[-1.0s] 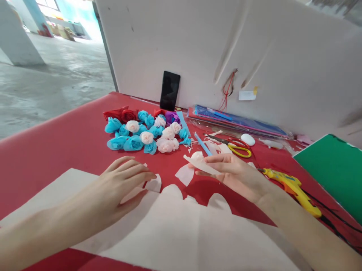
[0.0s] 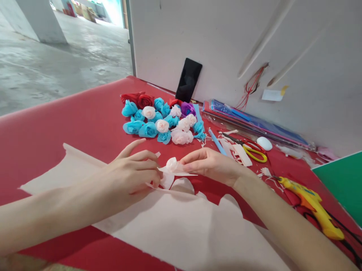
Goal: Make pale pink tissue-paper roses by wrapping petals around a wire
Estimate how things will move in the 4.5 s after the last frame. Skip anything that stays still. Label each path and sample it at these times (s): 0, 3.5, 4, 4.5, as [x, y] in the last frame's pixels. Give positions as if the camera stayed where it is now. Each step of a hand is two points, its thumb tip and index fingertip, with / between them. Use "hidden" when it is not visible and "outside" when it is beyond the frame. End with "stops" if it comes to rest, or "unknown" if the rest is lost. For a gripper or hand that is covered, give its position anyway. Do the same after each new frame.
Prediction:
pale pink tissue-paper rose: [173, 166] [280, 193] [293, 206] [268, 185]
large pale pink tissue sheet: [156, 215] [99, 165] stops
right hand: [181, 171]/[178, 167] [299, 208]/[303, 213] [317, 207]/[308, 215] [307, 215]/[319, 217]

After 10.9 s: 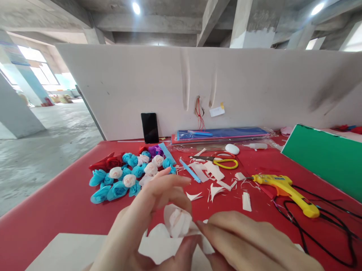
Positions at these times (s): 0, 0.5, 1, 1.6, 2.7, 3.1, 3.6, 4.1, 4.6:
pale pink tissue-paper rose: hidden [180, 227] [186, 223] [185, 224] [184, 268] [187, 266] [190, 263] [191, 238] [188, 235]

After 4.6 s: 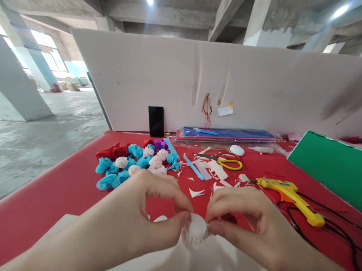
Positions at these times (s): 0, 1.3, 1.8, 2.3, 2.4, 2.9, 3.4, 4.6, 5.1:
pale pink tissue-paper rose: [195, 230] [238, 251] [231, 261] outside outside [203, 253] [205, 253] [207, 255] [200, 255]
right hand: [199, 227]/[200, 238] [232, 249]/[232, 255] [218, 258]/outside [219, 258]/outside [209, 256]/outside [205, 238]/[209, 251] [204, 235]/[211, 251] [202, 247]/[201, 259] [202, 244]/[202, 256]

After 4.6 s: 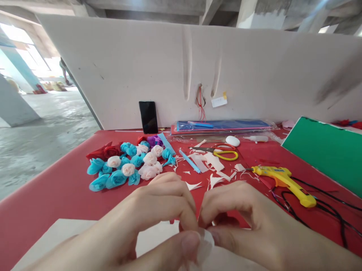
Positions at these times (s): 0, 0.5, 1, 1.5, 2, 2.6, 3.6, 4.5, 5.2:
pale pink tissue-paper rose: [201, 248] [195, 248] [189, 239] [187, 234] [184, 242] [195, 216] [191, 216] [177, 239] [207, 254]
left hand: [196, 234]/[192, 262] [193, 257]/[191, 266] [173, 237]/[187, 239] [172, 227]/[191, 244] [183, 238]/[181, 254] [187, 210]/[195, 230] unknown
right hand: [197, 240]/[196, 253] [197, 237]/[198, 249] [190, 238]/[198, 233] [189, 231]/[194, 235] [192, 234]/[196, 245] [195, 218]/[199, 229] [203, 211]/[198, 224] [199, 231]/[175, 245] [203, 215]/[207, 233]

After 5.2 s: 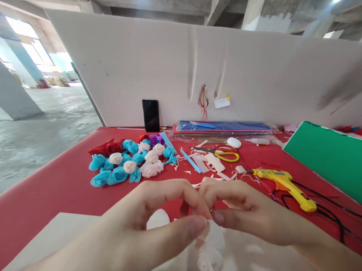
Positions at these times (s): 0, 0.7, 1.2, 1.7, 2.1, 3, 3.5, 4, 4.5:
pale pink tissue-paper rose: [210, 252] [209, 257] [206, 258] [212, 255] [223, 253] [235, 241] [241, 253] [248, 264] [250, 254]
left hand: [197, 212]/[202, 230] [201, 218]/[204, 234] outside/[209, 255] [213, 243]/[213, 249] [210, 228]/[216, 240] [221, 229]/[218, 235] [223, 237]/[230, 253] [232, 246]/[225, 265] [231, 252]/outside
right hand: [206, 214]/[208, 232] [201, 222]/[201, 240] [208, 246]/[189, 260] [208, 241]/[192, 247] [214, 233]/[204, 239] [214, 226]/[222, 230] [220, 237]/[215, 242] [225, 261]/[238, 256] [236, 232]/[238, 254]

